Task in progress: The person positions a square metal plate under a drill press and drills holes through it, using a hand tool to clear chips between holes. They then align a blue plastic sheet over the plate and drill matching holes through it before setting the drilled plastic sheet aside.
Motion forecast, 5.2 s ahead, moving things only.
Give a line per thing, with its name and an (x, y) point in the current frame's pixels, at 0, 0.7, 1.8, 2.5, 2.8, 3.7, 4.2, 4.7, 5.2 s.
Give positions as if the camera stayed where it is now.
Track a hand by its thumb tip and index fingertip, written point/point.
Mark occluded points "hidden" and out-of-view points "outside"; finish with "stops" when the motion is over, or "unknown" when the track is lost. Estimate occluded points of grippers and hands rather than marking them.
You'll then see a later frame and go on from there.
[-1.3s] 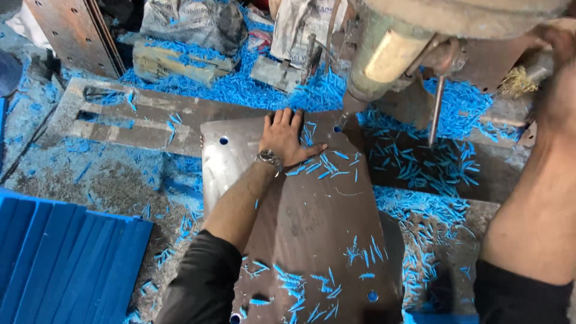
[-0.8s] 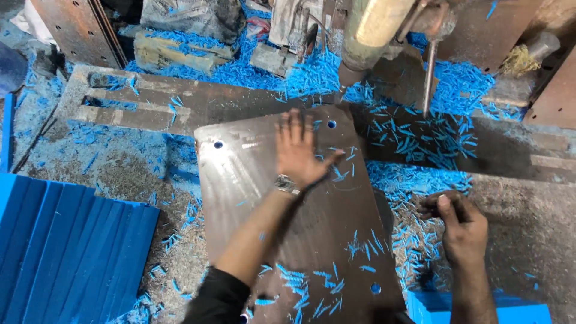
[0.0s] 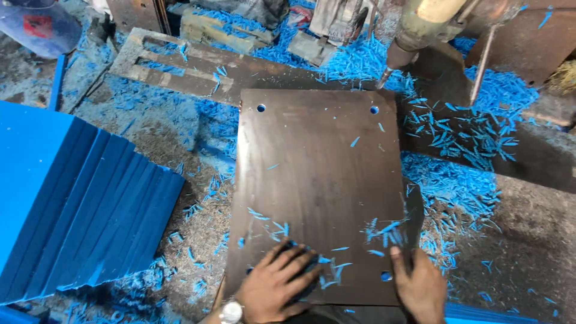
brown metal plate with corner holes: (317, 193) (294, 182) (314, 192) (322, 194) (327, 196) (369, 160) (549, 245) (544, 235) (541, 229)
drilled blue plastic sheet: hidden hidden hidden hidden hidden hidden (319, 196) (319, 196) (305, 196)
left hand: (307, 308)/(318, 264) (215, 179)/(202, 179) (316, 268)/(319, 271) (225, 165)/(220, 162) (228, 161)/(221, 166) (188, 183)/(193, 182) (434, 248)/(420, 245) (373, 239)/(372, 224) (230, 180)/(223, 176)
right hand: (395, 253)/(410, 266) (338, 283)/(344, 277) (416, 217)/(422, 223) (420, 215)/(429, 225) (427, 210)/(425, 221) unknown

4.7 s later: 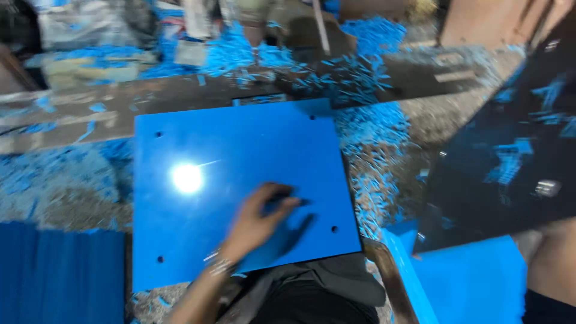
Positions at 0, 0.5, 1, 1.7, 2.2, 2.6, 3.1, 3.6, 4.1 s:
brown metal plate with corner holes: (427, 139) (433, 135) (409, 128) (409, 121) stops
drilled blue plastic sheet: (241, 189) (240, 195) (240, 195) (248, 191) (328, 228) (426, 288) (459, 313) (474, 298) (472, 294)
left hand: (293, 205)/(290, 192) (145, 214)/(136, 213) (176, 205)/(163, 196) (141, 202)/(134, 213) (237, 203)/(227, 202) (407, 212)/(385, 207) (426, 239)/(409, 246) (418, 236)/(422, 230) (405, 256)/(390, 246)

